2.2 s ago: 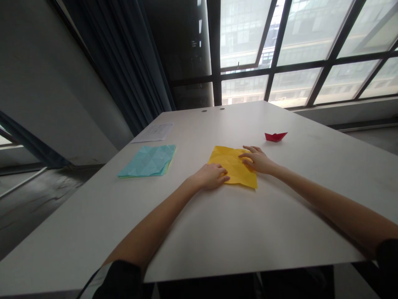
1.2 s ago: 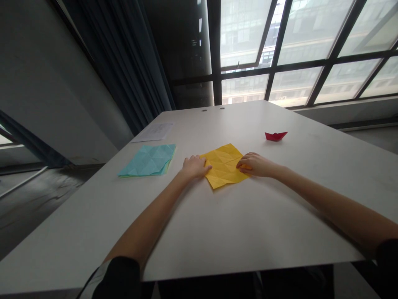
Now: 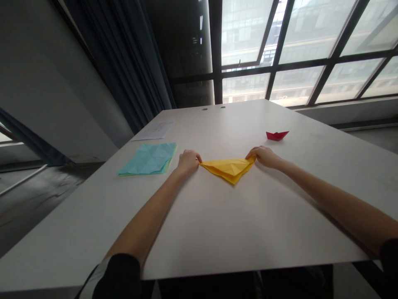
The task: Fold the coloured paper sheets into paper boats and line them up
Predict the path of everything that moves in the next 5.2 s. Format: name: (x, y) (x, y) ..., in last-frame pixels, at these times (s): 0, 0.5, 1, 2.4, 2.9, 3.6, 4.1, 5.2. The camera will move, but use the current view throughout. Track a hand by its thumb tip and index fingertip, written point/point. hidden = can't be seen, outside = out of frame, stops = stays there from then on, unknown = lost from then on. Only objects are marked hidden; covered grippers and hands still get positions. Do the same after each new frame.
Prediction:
yellow paper sheet: (230, 169) (238, 173) (233, 172) (232, 168) (230, 168) (233, 164) (231, 173) (231, 174)
left hand: (196, 161)/(201, 162) (213, 165)/(215, 166) (232, 176)/(227, 163) (217, 168)/(209, 160) (219, 167)/(220, 155) (220, 166)/(221, 161) (211, 164)/(217, 165) (221, 168)/(221, 166)
right hand: (259, 157)/(246, 158) (243, 163)/(239, 164) (235, 173)/(231, 161) (239, 169)/(235, 168) (238, 168)/(236, 161) (240, 164)/(241, 161) (244, 164)/(240, 168) (235, 179)/(227, 168)

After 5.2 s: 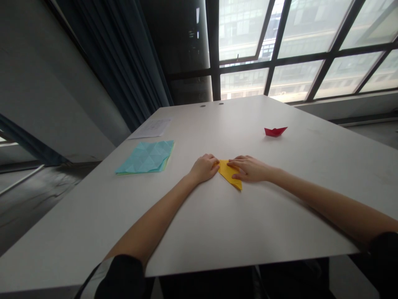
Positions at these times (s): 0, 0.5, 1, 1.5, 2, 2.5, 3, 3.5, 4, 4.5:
yellow paper sheet: (230, 172) (232, 172) (231, 173) (241, 169) (245, 171) (247, 173) (230, 164) (232, 161) (228, 160) (229, 157)
left hand: (219, 166)/(220, 164) (223, 170)/(219, 156) (219, 163)/(219, 159) (223, 162)/(224, 164) (225, 165)/(226, 167) (234, 170)/(234, 173) (230, 158)/(229, 166) (213, 158)/(211, 161) (206, 161)/(199, 164) (207, 168)/(206, 164)
right hand: (234, 177)/(226, 165) (244, 191)/(227, 163) (238, 171)/(231, 169) (243, 146)/(242, 145) (244, 148)/(246, 146) (240, 148)/(241, 149) (229, 167)/(230, 165) (252, 145)/(252, 146) (253, 151)/(254, 154) (252, 145)/(254, 146)

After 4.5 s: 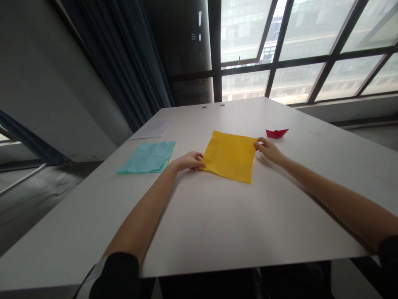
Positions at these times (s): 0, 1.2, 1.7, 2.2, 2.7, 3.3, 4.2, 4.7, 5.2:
yellow paper sheet: (230, 156) (229, 152) (228, 156) (228, 154) (229, 156) (228, 159) (230, 154) (236, 171) (229, 166)
left hand: (208, 167)/(206, 163) (213, 153)/(213, 147) (215, 153)/(214, 146) (220, 148)/(219, 146) (222, 148)/(221, 148) (219, 152)/(217, 146) (215, 155)/(215, 157) (225, 165)/(229, 165) (226, 168)/(222, 165)
right hand: (253, 144)/(255, 145) (248, 141)/(248, 135) (244, 149)/(241, 143) (242, 147)/(239, 145) (239, 149)/(239, 146) (234, 160)/(230, 153) (240, 151)/(241, 142) (242, 161)/(235, 150) (238, 161)/(234, 161)

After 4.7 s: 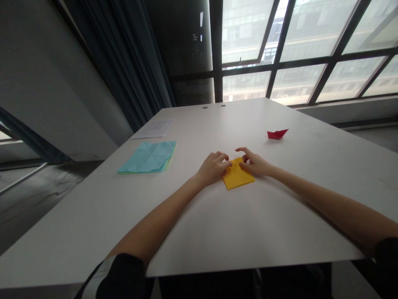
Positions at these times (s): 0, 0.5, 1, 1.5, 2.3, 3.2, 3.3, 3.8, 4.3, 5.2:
yellow paper sheet: (236, 174) (230, 168) (229, 164) (229, 164) (230, 159) (230, 159) (229, 159) (229, 156) (230, 155) (231, 160)
left hand: (226, 168)/(230, 167) (227, 170)/(223, 167) (232, 171)/(229, 161) (228, 165)/(222, 156) (222, 163)/(220, 154) (225, 162)/(227, 159) (225, 162)/(228, 161) (224, 160)/(219, 161) (225, 157)/(220, 151) (221, 166)/(226, 165)
right hand: (242, 164)/(236, 152) (239, 164)/(235, 163) (237, 167)/(231, 161) (236, 166)/(232, 158) (239, 161)/(237, 151) (237, 163)/(233, 161) (235, 163)/(230, 161) (234, 162)/(232, 158) (235, 160)/(233, 156) (240, 166)/(232, 167)

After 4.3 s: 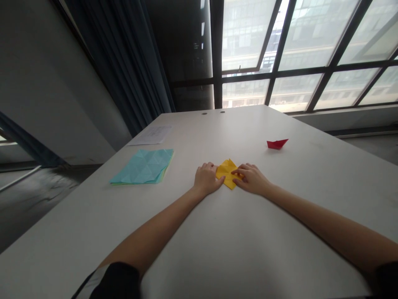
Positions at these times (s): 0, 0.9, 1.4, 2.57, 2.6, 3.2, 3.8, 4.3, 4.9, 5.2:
yellow paper sheet: (229, 174) (230, 180) (230, 180) (233, 167) (233, 167) (228, 178) (231, 184) (231, 183) (231, 187) (229, 186)
left hand: (224, 176)/(219, 168) (220, 186)/(225, 186) (224, 184)/(220, 183) (221, 175)/(214, 170) (221, 175)/(214, 170) (211, 173)/(212, 169) (222, 184)/(218, 177) (223, 185)/(219, 178) (219, 187)/(224, 186) (227, 191)/(224, 189)
right hand: (235, 180)/(232, 175) (240, 188)/(231, 188) (244, 196)/(235, 200) (235, 181)/(244, 161) (235, 181)/(244, 161) (241, 184)/(236, 183) (241, 182)/(239, 174) (241, 183)/(240, 174) (247, 183)/(238, 184) (236, 191)/(232, 186)

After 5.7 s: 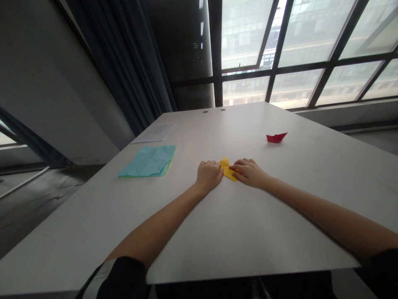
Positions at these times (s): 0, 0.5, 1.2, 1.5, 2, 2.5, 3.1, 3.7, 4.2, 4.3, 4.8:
left hand: (224, 169)/(220, 169) (220, 169)/(222, 167) (222, 172)/(224, 172) (223, 167)/(224, 169) (226, 166)/(223, 164) (232, 164)/(228, 161) (226, 168)/(224, 161) (228, 168)/(224, 163) (223, 168)/(227, 164) (222, 167)/(228, 165) (224, 172)/(227, 173)
right hand: (234, 174)/(229, 169) (234, 174)/(232, 166) (240, 177)/(235, 180) (238, 180)/(232, 179) (235, 173)/(231, 171) (233, 166)/(233, 165) (234, 170)/(230, 164) (234, 170)/(227, 160) (237, 166)/(231, 163) (237, 168)/(231, 166) (237, 173)/(231, 172)

